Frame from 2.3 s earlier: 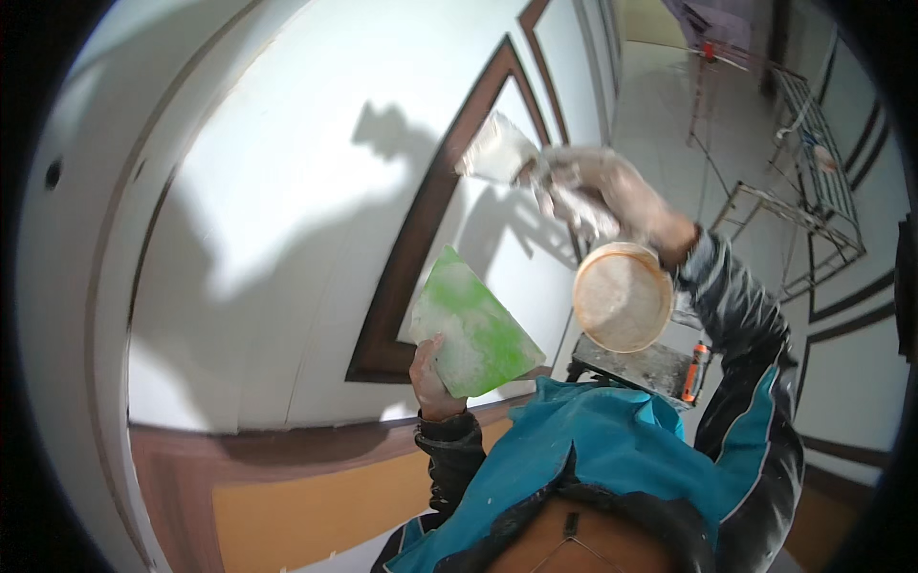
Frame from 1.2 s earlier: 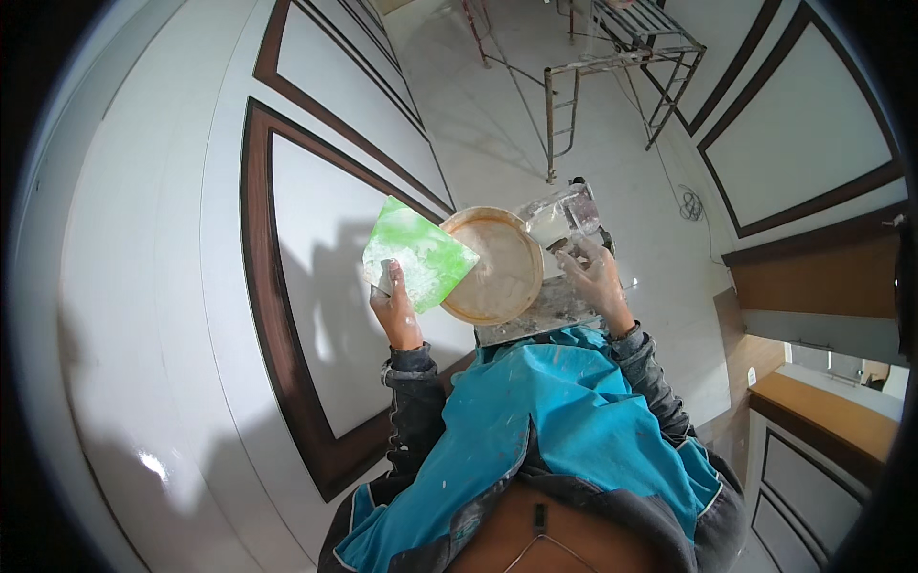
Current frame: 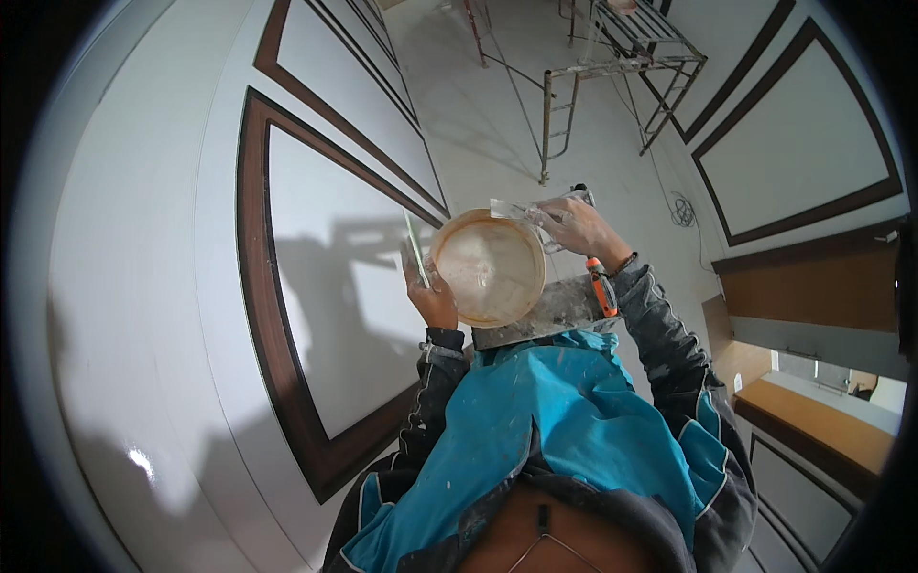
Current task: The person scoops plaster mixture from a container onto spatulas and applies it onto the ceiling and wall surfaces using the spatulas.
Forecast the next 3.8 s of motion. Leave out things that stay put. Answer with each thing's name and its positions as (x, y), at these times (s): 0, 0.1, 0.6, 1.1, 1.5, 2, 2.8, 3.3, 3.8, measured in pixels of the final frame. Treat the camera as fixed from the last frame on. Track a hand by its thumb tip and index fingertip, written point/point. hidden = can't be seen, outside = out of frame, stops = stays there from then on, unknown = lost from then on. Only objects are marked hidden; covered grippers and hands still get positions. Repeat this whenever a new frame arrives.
green plastic spatula: (416, 249) (424, 237) (445, 222) (444, 222) (442, 222) (442, 224) (369, 288) (369, 294) (402, 258)
metal putty knife: (519, 213) (517, 213) (521, 213) (506, 207) (508, 201) (507, 212) (491, 234) (505, 217) (547, 207)
round orange plaster container: (488, 268) (488, 268) (495, 267) (494, 267) (495, 268) (493, 267) (442, 302) (443, 307) (475, 279)
left hand: (424, 258)/(408, 247) (432, 252)/(417, 239) (447, 241)/(440, 231) (444, 249)/(436, 234) (445, 250)/(437, 235) (444, 247)/(437, 236) (386, 304)/(379, 309) (388, 309)/(384, 314) (419, 280)/(411, 271)
right hand: (536, 219)/(535, 207) (533, 218)/(531, 202) (537, 222)/(526, 207) (524, 217)/(513, 203) (524, 205)/(510, 199) (527, 217)/(520, 205) (509, 238)/(505, 227) (514, 236)/(516, 232) (577, 210)/(560, 206)

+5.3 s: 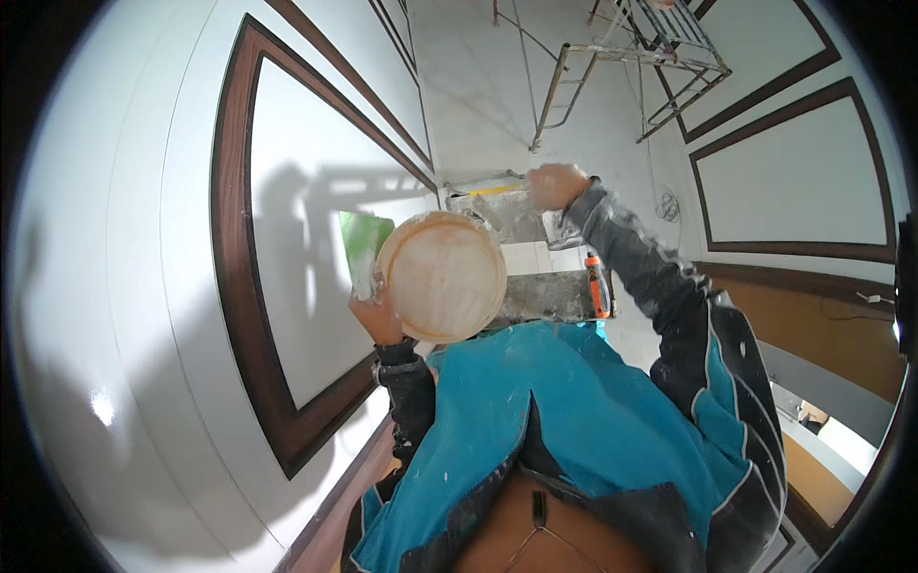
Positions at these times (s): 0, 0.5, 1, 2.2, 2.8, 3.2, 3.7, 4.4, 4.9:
green plastic spatula: (363, 249) (358, 253) (366, 245) (428, 211) (450, 196) (461, 191) (441, 190) (421, 207) (405, 223)
metal putty knife: (516, 179) (531, 178) (537, 164) (520, 203) (523, 212) (531, 278) (528, 280) (511, 291) (539, 254)
round orange plaster container: (440, 276) (435, 275) (444, 270) (478, 258) (487, 264) (489, 264) (490, 271) (486, 278) (480, 271)
left hand: (377, 267)/(373, 264) (373, 271)/(369, 267) (380, 262)/(376, 257) (428, 232)/(418, 216) (442, 240)/(428, 198) (453, 246)/(437, 199) (444, 238)/(425, 197) (427, 240)/(414, 221) (414, 242)/(408, 234)
right hand: (536, 198)/(534, 188) (551, 183)/(539, 178) (554, 177)/(551, 160) (558, 213)/(546, 194) (564, 236)/(545, 219) (569, 296)/(560, 281) (561, 308)/(549, 292) (532, 296)/(521, 293) (560, 251)/(547, 238)

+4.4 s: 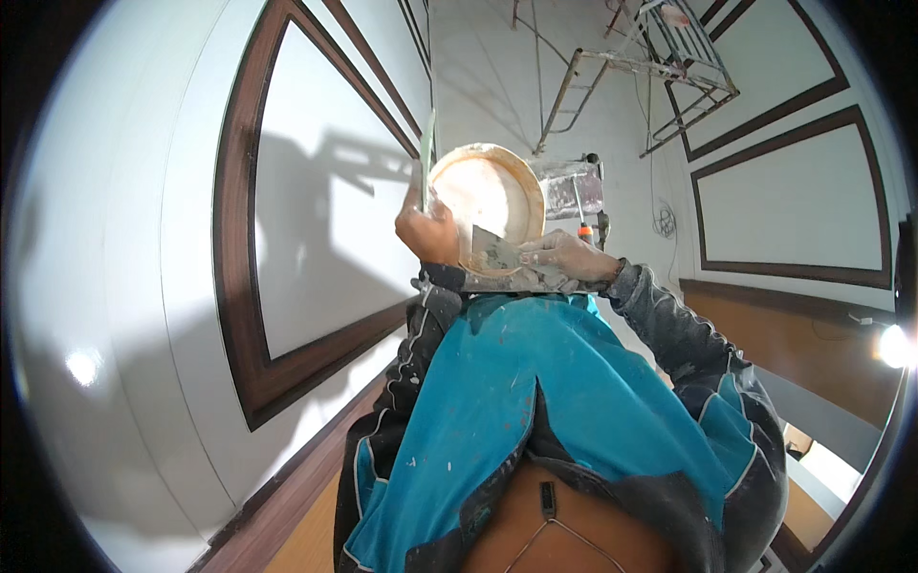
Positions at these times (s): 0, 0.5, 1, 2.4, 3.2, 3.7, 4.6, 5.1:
green plastic spatula: (427, 160) (409, 178) (365, 243) (389, 248) (335, 350) (341, 381) (289, 356) (238, 423)
metal putty knife: (506, 255) (537, 220) (526, 186) (452, 224) (209, 268) hidden (118, 351) (201, 345)
left hand: (429, 193)/(419, 173) (416, 196)/(410, 191) (331, 255)/(332, 234) (396, 276)/(390, 266) (336, 374)/(319, 362) (335, 407)/(327, 395) (288, 380)/(278, 368) (256, 452)/(236, 440)
right hand: (528, 260)/(517, 259) (559, 218)/(546, 206) (554, 225)/(528, 197) (510, 254)/(484, 224) (288, 302)/(244, 285) (70, 357)/(42, 345) unknown

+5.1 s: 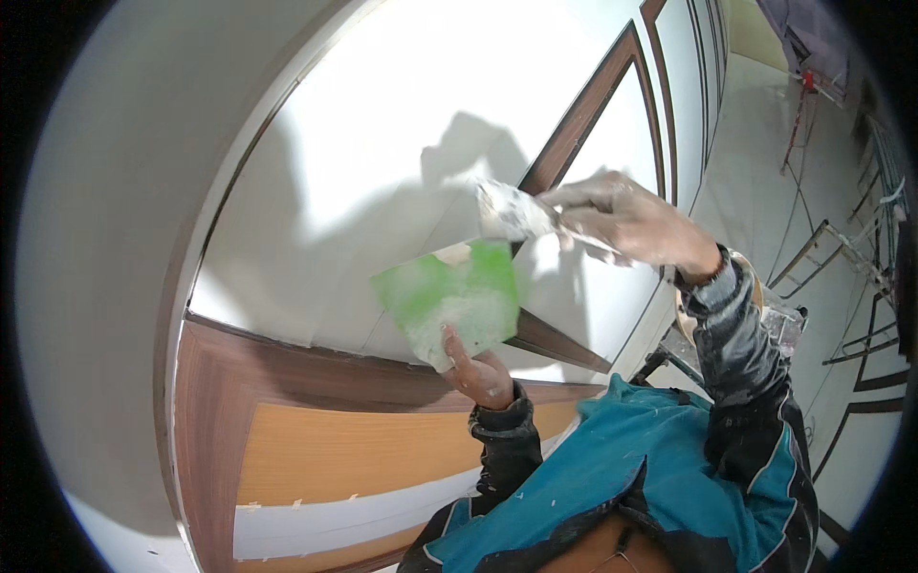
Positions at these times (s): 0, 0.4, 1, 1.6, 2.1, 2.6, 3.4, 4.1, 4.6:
green plastic spatula: (452, 301) (488, 282) (502, 300) (518, 328) (507, 288) (488, 306) (491, 296) (527, 353) (493, 366)
metal putty knife: (528, 218) (564, 239) (422, 118) (340, 80) (316, 65) (477, 252) (647, 241) (578, 292) (337, 94)
left hand: (448, 328)/(431, 311) (493, 305)/(486, 293) (506, 314)/(503, 310) (513, 344)/(509, 338) (494, 303)/(491, 291) (439, 303)/(454, 285) (454, 309)/(441, 284) (516, 365)/(517, 334) (490, 384)/(487, 375)
right hand: (567, 217)/(540, 214) (595, 236)/(573, 241) (488, 162)/(467, 122) (379, 125)/(357, 97) (346, 118)/(342, 104) (558, 248)/(508, 226) (672, 267)/(644, 247) (632, 292)/(581, 277) (381, 138)/(362, 105)

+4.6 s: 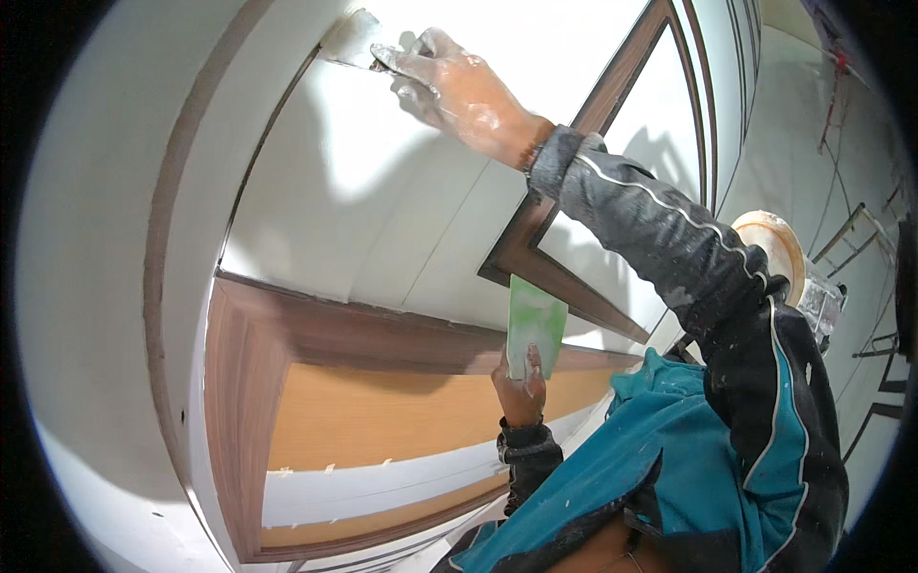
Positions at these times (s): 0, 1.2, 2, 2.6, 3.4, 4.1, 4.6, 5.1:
green plastic spatula: (534, 327) (514, 256) (605, 294) (651, 271) (629, 206) (631, 223) (636, 255) (610, 289)
metal putty knife: (364, 50) hidden (666, 249) (708, 229) (699, 205) (691, 201) (681, 118) (366, 46)
left hand: (530, 345)/(527, 337) (500, 279)/(486, 270) (567, 287)/(573, 244) (629, 256)/(622, 217) (621, 220)/(610, 207) (633, 230)/(625, 209) (626, 281)/(631, 252) (609, 303)/(604, 287)
right hand: (413, 91)/(391, 60) (355, 71)/(344, 61) (740, 252)/(706, 234) (736, 216)/(750, 239) (724, 212)/(710, 222) (709, 204)/(693, 215) (730, 151)/(699, 138) (424, 93)/(392, 52)

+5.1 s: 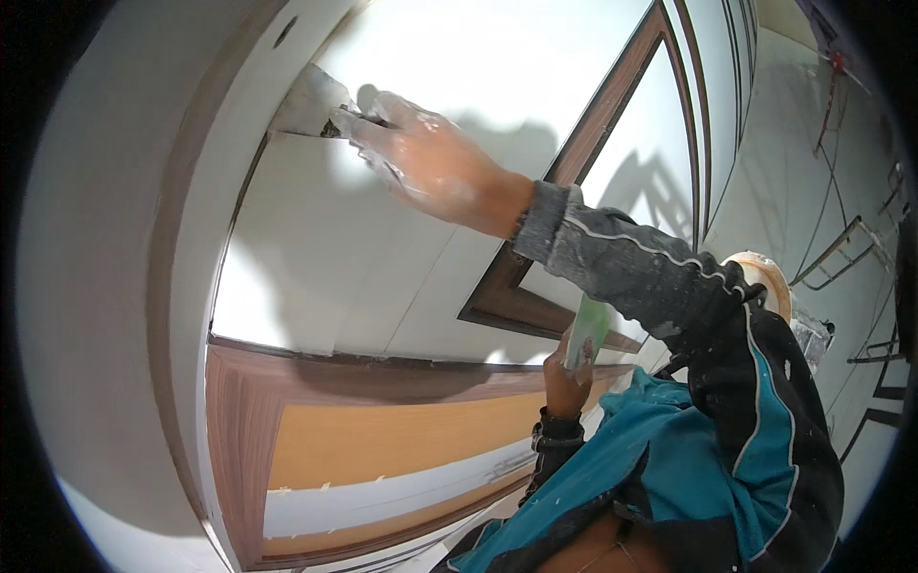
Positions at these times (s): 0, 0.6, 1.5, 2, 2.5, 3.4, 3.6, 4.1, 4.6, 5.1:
green plastic spatula: (590, 329) (545, 323) (538, 330) (548, 299) (609, 307) (595, 335) (590, 328) (566, 338) (595, 342) (663, 321)
metal putty knife: (321, 113) (346, 124) (313, 97) (378, 109) (588, 187) (334, 122) (337, 128) (347, 148) (653, 298) (717, 350)
left hand: (588, 344)/(584, 326) (544, 346)/(541, 329) (538, 344)/(534, 335) (550, 310)/(547, 301) (574, 315)/(589, 292) (570, 340)/(581, 325) (559, 335)/(569, 323) (535, 352)/(544, 336) (554, 353)/(572, 321) (647, 322)/(661, 281)
right hand: (386, 159)/(350, 118) (392, 160)/(394, 156) (369, 134)/(345, 112) (407, 134)/(384, 107) (624, 228)/(591, 180) (354, 169)/(317, 140) (306, 171)/(307, 165) (416, 177)/(380, 144) (687, 330)/(665, 300) (747, 385)/(743, 356)

